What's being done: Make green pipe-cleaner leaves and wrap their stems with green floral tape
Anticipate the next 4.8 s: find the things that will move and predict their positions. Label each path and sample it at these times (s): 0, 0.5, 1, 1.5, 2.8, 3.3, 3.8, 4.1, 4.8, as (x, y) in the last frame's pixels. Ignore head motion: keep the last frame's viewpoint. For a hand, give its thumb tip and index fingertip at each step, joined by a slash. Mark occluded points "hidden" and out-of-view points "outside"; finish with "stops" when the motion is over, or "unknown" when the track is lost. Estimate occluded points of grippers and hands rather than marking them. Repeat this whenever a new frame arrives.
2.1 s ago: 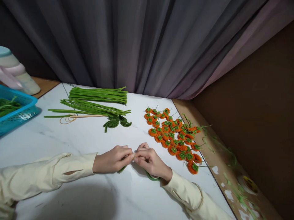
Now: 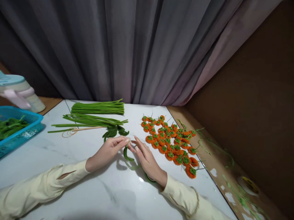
green pipe-cleaner leaf: (127, 155) (132, 154) (138, 148) (135, 152) (27, 119) hidden hidden hidden hidden
green floral tape roll: (150, 177) (150, 177) (150, 177) (150, 177) (150, 177) (150, 177) (150, 177) (145, 173) (144, 171)
left hand: (130, 139)/(131, 149) (130, 147)/(134, 149) (132, 143)/(130, 153) (132, 145)/(129, 155) (27, 134)/(27, 137) unknown
right hand: (136, 148)/(133, 137) (135, 152)/(134, 158) (144, 154)/(140, 154) (135, 156)/(137, 146) (139, 154)/(131, 145) (142, 151)/(135, 147) (128, 169)/(130, 163) (120, 163)/(125, 164) (122, 159)/(125, 158)

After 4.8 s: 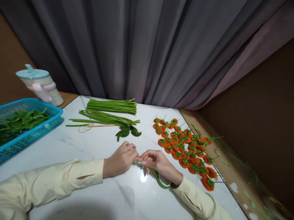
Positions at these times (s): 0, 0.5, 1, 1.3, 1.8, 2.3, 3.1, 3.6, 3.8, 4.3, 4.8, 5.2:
green floral tape roll: (164, 178) (165, 176) (167, 175) (169, 176) (171, 176) (167, 173) (167, 173) (167, 173) (166, 173) (165, 173) (165, 174) (165, 176)
bunch of green pipe-cleaner leaves: (123, 131) (125, 133) (122, 145) (121, 146) (119, 140) stops
green pipe-cleaner leaf: (136, 133) (136, 133) (136, 133) (139, 134) (144, 144) (141, 143) stops
left hand: (138, 155)/(136, 161) (131, 130)/(128, 131) (138, 133)/(138, 133) (143, 139)/(140, 134) (147, 142)/(143, 146) (141, 153)/(145, 150) (139, 154)/(147, 153) (142, 154)/(147, 152) (142, 153)/(146, 151) (140, 154)/(147, 153) (141, 154)/(146, 153) (141, 154)/(145, 155)
right hand: (141, 163)/(142, 162) (142, 161)/(141, 162) (145, 158)/(143, 159) (145, 160)/(144, 160) (149, 158)/(147, 159) (150, 151)/(149, 154) (149, 151)/(149, 156) (149, 151)/(149, 156) (149, 151)/(149, 156) (148, 151)/(148, 156) (148, 152)/(148, 151) (148, 155)/(149, 152)

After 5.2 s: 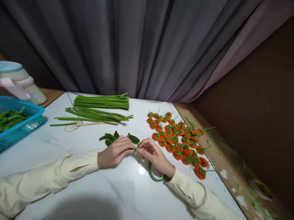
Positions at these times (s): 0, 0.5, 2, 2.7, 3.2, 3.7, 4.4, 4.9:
green pipe-cleaner leaf: (134, 149) (132, 148) (131, 151) (130, 149) (130, 151) (132, 152) (131, 157) (135, 154)
left hand: (132, 150)/(137, 150) (132, 150)/(137, 150) (137, 153)/(136, 153) (138, 153)/(137, 153) (138, 156)/(137, 156) (132, 154)/(138, 156) (135, 155)/(133, 161) (139, 160)/(139, 152)
right hand: (139, 150)/(141, 148) (138, 150)/(139, 149) (138, 155)/(138, 152) (141, 154)/(137, 154) (142, 157)/(135, 159) (141, 155)/(138, 160) (142, 160)/(136, 160) (143, 155)/(139, 159)

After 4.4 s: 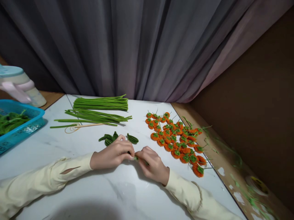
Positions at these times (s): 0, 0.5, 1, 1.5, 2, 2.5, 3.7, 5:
green pipe-cleaner leaf: (130, 156) (133, 153) (129, 160) (126, 162) (126, 162) (130, 158) (131, 147) (135, 148)
left hand: (134, 154)/(132, 160) (137, 158)/(137, 151) (135, 153)/(138, 152) (133, 151)/(134, 156) (131, 156)/(131, 159) (135, 151)/(133, 159) (130, 148)/(133, 147) (127, 151)/(135, 151)
right hand: (140, 158)/(134, 158) (141, 154)/(137, 157) (140, 153)/(138, 157) (140, 156)/(135, 158) (138, 158)/(134, 161) (141, 156)/(135, 157) (135, 150)/(137, 154) (136, 150)/(137, 150)

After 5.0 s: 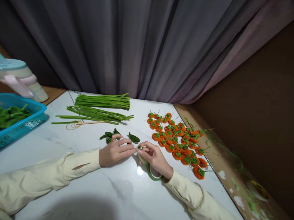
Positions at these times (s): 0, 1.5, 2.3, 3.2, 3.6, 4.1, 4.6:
green pipe-cleaner leaf: (137, 149) (132, 152) (130, 154) (131, 154) (131, 153) (134, 150) (130, 161)
left hand: (130, 150)/(137, 151) (136, 151)/(135, 154) (134, 157)/(133, 158) (135, 157)/(133, 157) (136, 155)/(134, 156) (137, 152)/(138, 151) (137, 155)/(136, 155)
right hand: (138, 150)/(139, 150) (136, 156)/(139, 155) (139, 157)/(139, 158) (141, 157)/(137, 157) (140, 155)/(138, 158) (139, 152)/(141, 154) (139, 154)/(140, 157)

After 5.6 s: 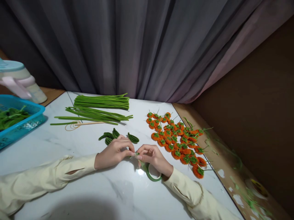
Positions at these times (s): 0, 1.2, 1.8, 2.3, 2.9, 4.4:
green pipe-cleaner leaf: (131, 153) (127, 167) (129, 161) (124, 165) (125, 162) (125, 160)
left hand: (135, 151)/(133, 155) (133, 161)/(132, 162) (135, 152)/(137, 151) (131, 158)/(130, 161) (131, 158)/(130, 162) (132, 155)/(131, 160)
right hand: (137, 157)/(138, 157) (140, 159)/(134, 160) (139, 150)/(139, 154) (140, 162)/(135, 163) (140, 163)/(134, 165) (138, 158)/(133, 158)

